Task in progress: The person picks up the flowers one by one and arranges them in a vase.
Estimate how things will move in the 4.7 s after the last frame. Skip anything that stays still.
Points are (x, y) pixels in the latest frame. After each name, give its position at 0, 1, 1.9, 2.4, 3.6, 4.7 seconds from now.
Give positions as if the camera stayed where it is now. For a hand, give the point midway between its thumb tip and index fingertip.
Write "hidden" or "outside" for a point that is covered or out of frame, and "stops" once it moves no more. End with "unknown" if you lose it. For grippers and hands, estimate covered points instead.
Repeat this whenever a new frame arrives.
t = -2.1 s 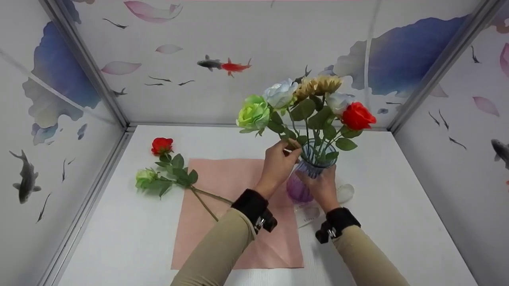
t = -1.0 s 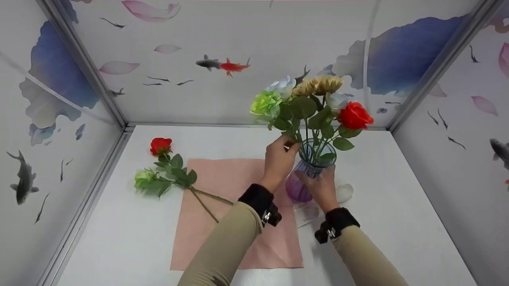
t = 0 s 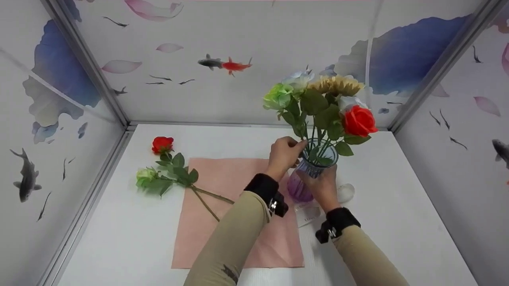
light green rose: (289, 112) (285, 130) stops
left hand: (307, 147) (297, 158) (249, 173) (228, 176) (186, 183) (199, 189)

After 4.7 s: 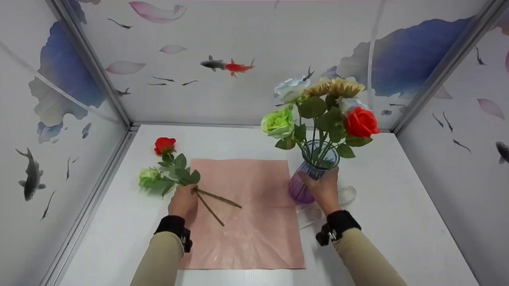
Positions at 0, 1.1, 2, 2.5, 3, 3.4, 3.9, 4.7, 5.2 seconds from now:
light green rose with bud: (170, 183) (176, 177) (184, 151) (197, 142) (221, 132) (231, 127) (235, 122) (242, 123) (254, 130)
left hand: (200, 189) (197, 185) (206, 168) (220, 158) (247, 149) (258, 147) (265, 142) (275, 135) (287, 140)

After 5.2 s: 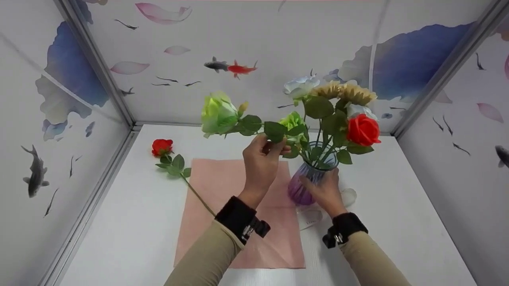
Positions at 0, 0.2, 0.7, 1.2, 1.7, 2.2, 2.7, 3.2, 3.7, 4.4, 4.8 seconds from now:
light green rose with bud: (258, 129) (264, 130) (275, 132) (278, 144) (282, 138) (278, 129) (280, 121) (286, 117) (293, 116) (285, 120) (285, 120)
left hand: (289, 140) (293, 142) (300, 146) (305, 155) (306, 156) (305, 149) (304, 145) (307, 143) (307, 146) (285, 160) (234, 164)

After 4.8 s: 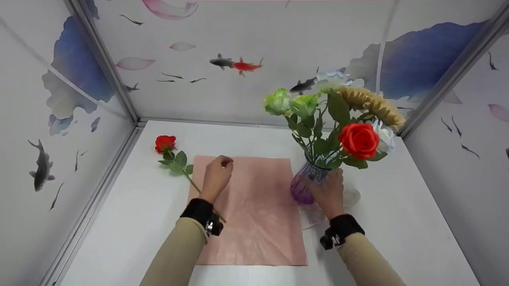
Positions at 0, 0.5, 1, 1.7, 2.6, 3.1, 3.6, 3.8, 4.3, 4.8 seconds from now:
red rose: (179, 164) (179, 164) (179, 164) (180, 165) (171, 172) (172, 165) (172, 153) (181, 142) (209, 122) (218, 113)
left hand: (237, 162) (204, 169) (198, 172) (198, 182) (186, 182) (190, 179) (194, 165) (204, 155) (236, 142) (255, 135)

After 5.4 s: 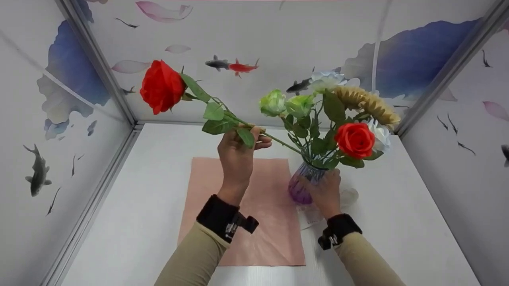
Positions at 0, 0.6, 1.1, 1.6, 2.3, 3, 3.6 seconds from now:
red rose: (219, 115) (256, 112) (283, 125) (298, 148) (303, 143) (298, 125) (299, 129)
left hand: (262, 130) (288, 135) (306, 146) (312, 157) (316, 157) (302, 150) (308, 153)

